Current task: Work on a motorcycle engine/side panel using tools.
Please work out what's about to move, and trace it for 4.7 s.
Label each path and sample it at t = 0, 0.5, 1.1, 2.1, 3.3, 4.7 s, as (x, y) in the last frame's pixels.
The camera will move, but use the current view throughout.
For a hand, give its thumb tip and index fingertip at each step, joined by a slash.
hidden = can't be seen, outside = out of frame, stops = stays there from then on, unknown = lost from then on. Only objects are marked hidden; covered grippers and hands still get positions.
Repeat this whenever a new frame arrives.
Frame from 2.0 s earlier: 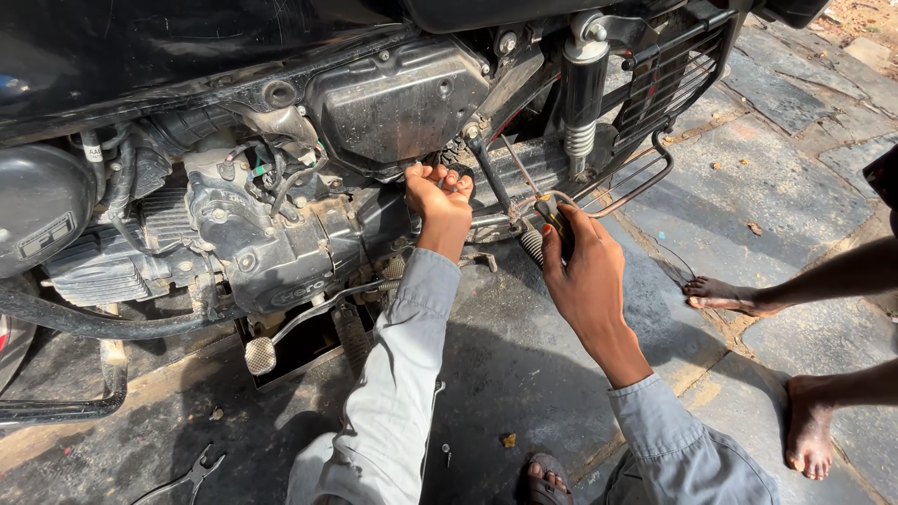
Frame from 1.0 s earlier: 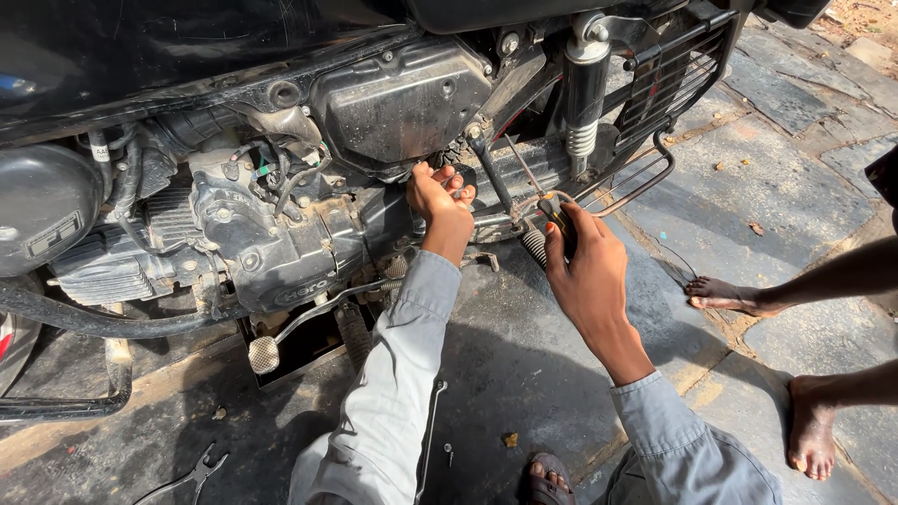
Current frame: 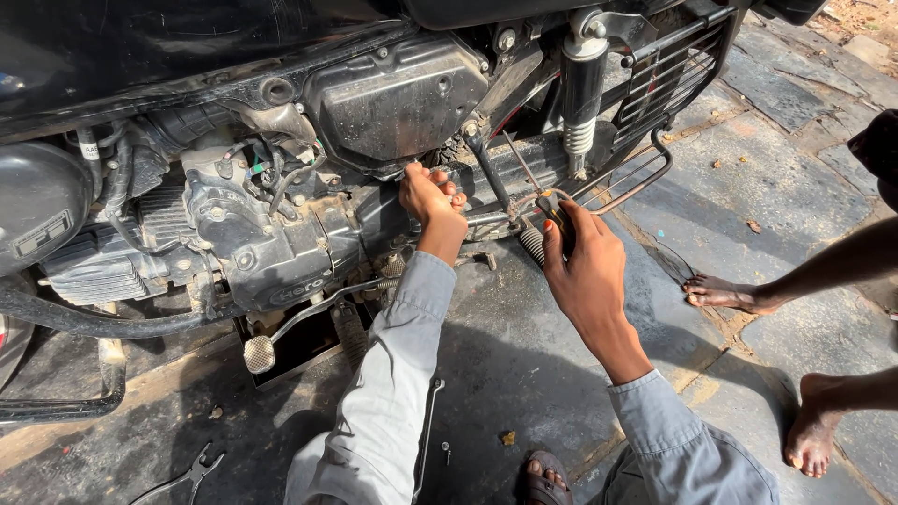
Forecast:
black and yellow screwdriver: (546, 201) (544, 201) (547, 203) (541, 182) (562, 144) (567, 136)
small metal screw: (415, 161) (414, 160) (426, 160) (456, 470) hidden hidden
left hand: (415, 168)/(424, 174) (420, 164)/(423, 170) (419, 171)/(432, 186) (483, 252)/(488, 258) (521, 99)/(527, 100) (522, 95)/(528, 102)
right hand: (549, 225)/(564, 202) (547, 224)/(562, 201) (550, 224)/(565, 203) (545, 209)/(558, 188) (564, 172)/(578, 136) (582, 173)/(611, 129)

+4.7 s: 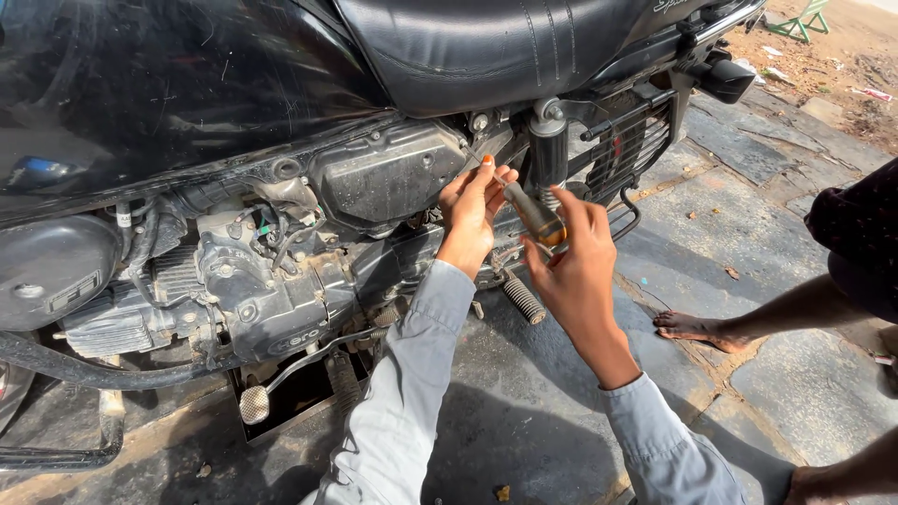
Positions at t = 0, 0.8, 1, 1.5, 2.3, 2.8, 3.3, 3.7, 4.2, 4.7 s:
black and yellow screwdriver: (518, 199) (519, 205) (513, 204) (520, 204) (517, 207) (531, 191) (565, 191) stops
left hand: (487, 161)/(493, 166) (483, 164)/(498, 165) (486, 165)/(494, 167) (488, 169)/(499, 168) (477, 159)/(488, 159) (460, 151)/(468, 142) (457, 146)/(468, 143) stops
right hand: (533, 229)/(553, 192) (530, 227)/(544, 208) (529, 223)/(538, 202) (537, 226)/(531, 223) (538, 218)/(543, 205) (541, 235)/(543, 199) (577, 228)/(583, 196) stops

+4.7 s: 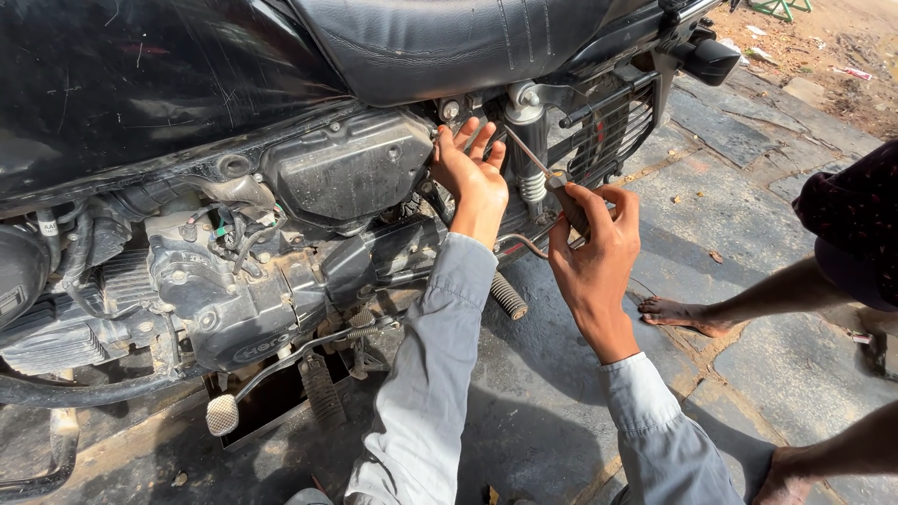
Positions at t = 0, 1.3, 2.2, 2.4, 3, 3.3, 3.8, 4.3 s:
black and yellow screwdriver: (556, 182) (423, 207) (416, 213) (410, 217) (387, 206) (376, 184) (371, 208) (367, 215)
left hand: (435, 132)/(451, 129) outside (386, 157)/(385, 169) (373, 155)/(382, 170) (371, 149)/(382, 146) (372, 136)/(382, 140) (375, 139)/(388, 141) (356, 147)/(381, 150)
right hand: (565, 219)/(573, 186) (445, 240)/(446, 211) (438, 247)/(441, 218) (436, 234)/(440, 219) (406, 233)/(401, 192) (388, 220)/(383, 185) (395, 231)/(396, 195) (405, 242)/(398, 230)

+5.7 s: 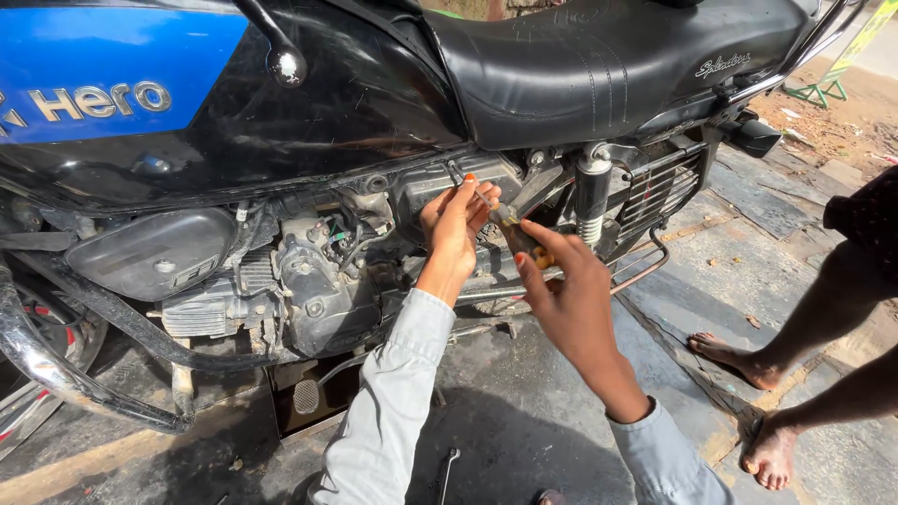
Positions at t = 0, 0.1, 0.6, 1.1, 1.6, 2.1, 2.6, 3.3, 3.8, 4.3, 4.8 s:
black and yellow screwdriver: (505, 219) (500, 217) (502, 222) (506, 223) (507, 234) (530, 219) (585, 213) (583, 216) (581, 217) (587, 217) (589, 217)
left hand: (468, 180)/(476, 183) (471, 181)/(477, 184) (470, 184)/(483, 185) (474, 186)/(482, 190) (452, 178)/(450, 165) (456, 172)/(453, 171) (457, 171)/(455, 166) (449, 174)/(440, 178) (455, 170)/(450, 173) stops
right hand: (531, 254)/(525, 227) (522, 264)/(539, 214) (526, 261)/(522, 240) (517, 269)/(525, 221) (518, 250)/(535, 221) (530, 242)/(548, 221) (591, 234)/(607, 218) stops

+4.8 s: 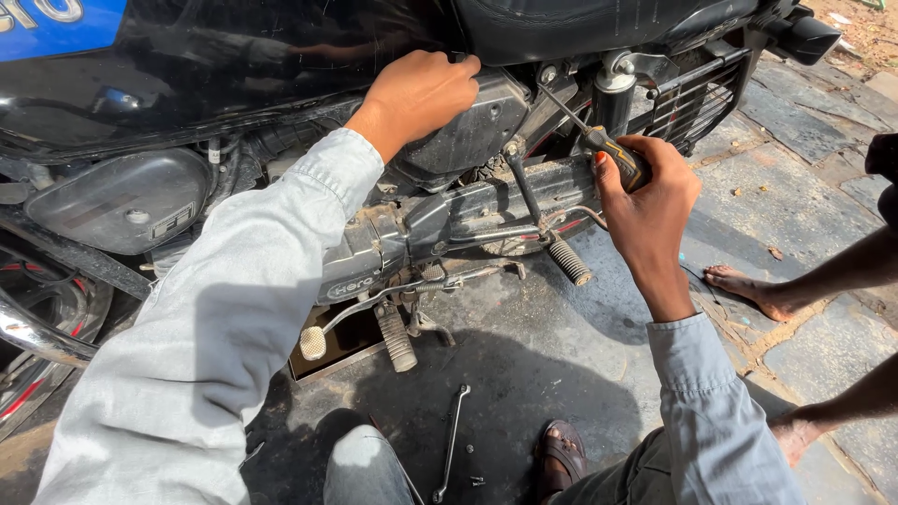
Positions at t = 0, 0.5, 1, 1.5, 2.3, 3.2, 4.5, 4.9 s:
black and yellow screwdriver: (593, 137) (598, 140) (595, 142) (594, 140) (596, 136) (599, 138) (487, 193) (421, 181)
left hand: (439, 89)/(437, 91) (439, 88)/(438, 91) (443, 87)/(446, 85) (442, 86)/(441, 88) (444, 92)/(444, 92) (437, 95)/(442, 87) (478, 363)/(469, 373) (379, 149)/(384, 145)
right hand: (604, 157)/(621, 144) (607, 156)/(623, 145) (605, 158)/(622, 146) (603, 158)/(620, 145) (607, 154)/(624, 141) (607, 157)/(625, 145) (502, 209)/(517, 187) (433, 202)/(444, 182)

